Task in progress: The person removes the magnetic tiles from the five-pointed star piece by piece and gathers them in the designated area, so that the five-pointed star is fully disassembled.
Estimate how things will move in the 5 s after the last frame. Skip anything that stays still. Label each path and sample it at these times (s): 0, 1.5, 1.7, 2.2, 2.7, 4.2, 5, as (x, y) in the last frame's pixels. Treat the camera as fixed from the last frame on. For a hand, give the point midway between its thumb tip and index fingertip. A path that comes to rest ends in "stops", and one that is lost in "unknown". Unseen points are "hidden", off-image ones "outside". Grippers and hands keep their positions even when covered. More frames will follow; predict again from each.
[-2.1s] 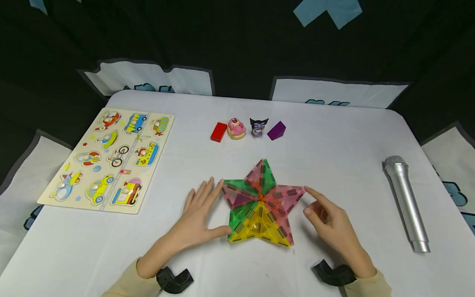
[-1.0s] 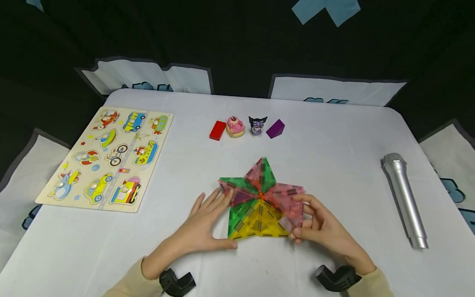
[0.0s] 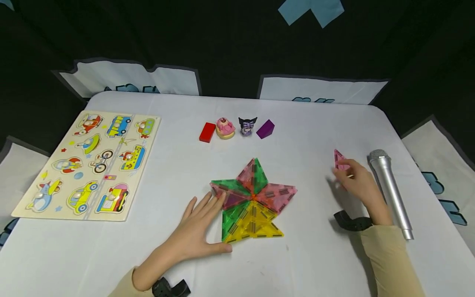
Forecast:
yellow triangular magnetic tile: (264, 225) (303, 171) (315, 154) stops
yellow triangular magnetic tile: hidden (263, 216) (263, 216) (263, 216) (263, 216) (263, 221) (282, 179)

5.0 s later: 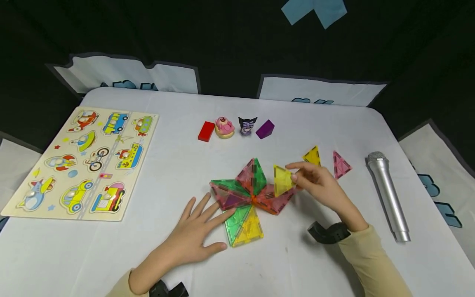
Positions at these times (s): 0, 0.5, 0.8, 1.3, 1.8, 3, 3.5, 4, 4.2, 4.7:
yellow triangular magnetic tile: (282, 180) (287, 161) stops
yellow triangular magnetic tile: (250, 229) (250, 229) (250, 229) (249, 227) (252, 227) (345, 196) (348, 197) (353, 199) stops
right hand: (281, 174) (288, 161) (255, 216) (243, 220) (244, 221) (338, 185) unknown

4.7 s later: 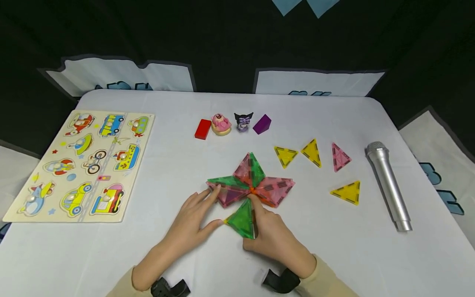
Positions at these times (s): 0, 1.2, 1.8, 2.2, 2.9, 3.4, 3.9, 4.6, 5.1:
green triangular magnetic tile: (243, 220) (239, 227) (323, 174) (308, 188) stops
yellow triangular magnetic tile: (235, 222) (235, 240) (241, 235) (241, 235) (241, 236) (334, 213) (347, 224) stops
pink triangular magnetic tile: (229, 194) (229, 194) (229, 194) (229, 194) (229, 194) (229, 194) (228, 196) (230, 202) (208, 167)
right hand: (242, 216) (233, 223) (318, 170) (310, 181) (236, 238) (333, 204) (319, 190) (239, 193) (241, 197)

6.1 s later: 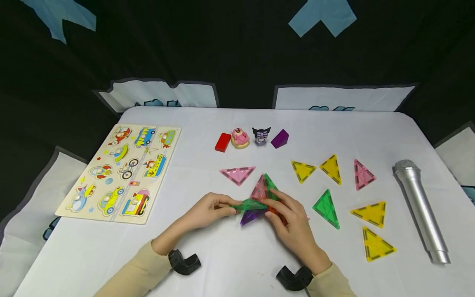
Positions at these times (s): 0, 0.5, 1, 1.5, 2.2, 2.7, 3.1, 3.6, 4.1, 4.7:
green triangular magnetic tile: (249, 205) (243, 207) (244, 205) (248, 207) (248, 226) (212, 181) stops
purple triangular magnetic tile: (251, 216) (251, 216) (251, 216) (251, 216) (251, 216) (251, 216) (251, 216) (249, 217) (196, 162) (197, 169)
left hand: (233, 208) (223, 207) (225, 204) (228, 207) (227, 216) (198, 182) (216, 191) (244, 214) (195, 161) (241, 191)

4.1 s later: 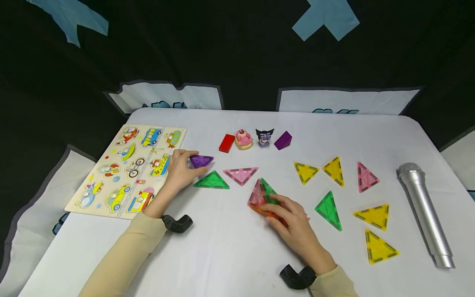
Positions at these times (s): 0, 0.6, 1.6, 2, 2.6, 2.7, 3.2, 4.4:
pink triangular magnetic tile: (257, 196) (257, 196) (257, 195) (257, 197) (261, 202) (261, 202) (255, 177) (272, 170)
green triangular magnetic tile: (268, 191) (268, 191) (267, 193) (267, 198) (274, 205) (274, 205) (277, 199) (278, 211)
orange triangular magnetic tile: (259, 210) (259, 210) (260, 216) (266, 222) (272, 227) (273, 226) (281, 235) (284, 235)
left hand: (199, 161) (244, 191) (248, 193) (249, 192) (258, 195) (258, 195) (251, 171) (266, 200)

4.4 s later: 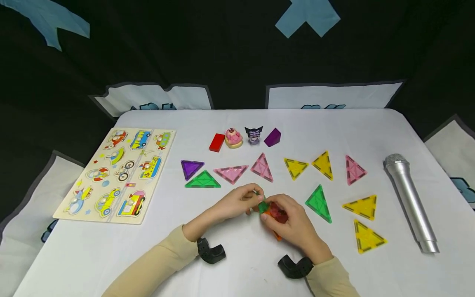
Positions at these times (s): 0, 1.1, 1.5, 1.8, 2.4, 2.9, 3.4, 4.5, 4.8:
green triangular magnetic tile: (262, 206) (177, 215) stops
orange triangular magnetic tile: (275, 231) (270, 215) (270, 214) (269, 216) (269, 218) (266, 215) (217, 208) (212, 208) (212, 208)
orange triangular magnetic tile: hidden hidden hidden hidden hidden (281, 223) (276, 224) (267, 214) (266, 215)
pair of pink triangular magnetic tiles: (278, 214) (282, 218) (283, 219) (282, 219) (281, 220) (292, 215) (286, 217) stops
left hand: (256, 198) (216, 209) (262, 213) (265, 215) (260, 218) (249, 210) (204, 206) (252, 206) (251, 212)
right hand: (257, 208) (264, 215) (264, 215) (264, 216) (263, 218) (269, 215) (266, 216) stops

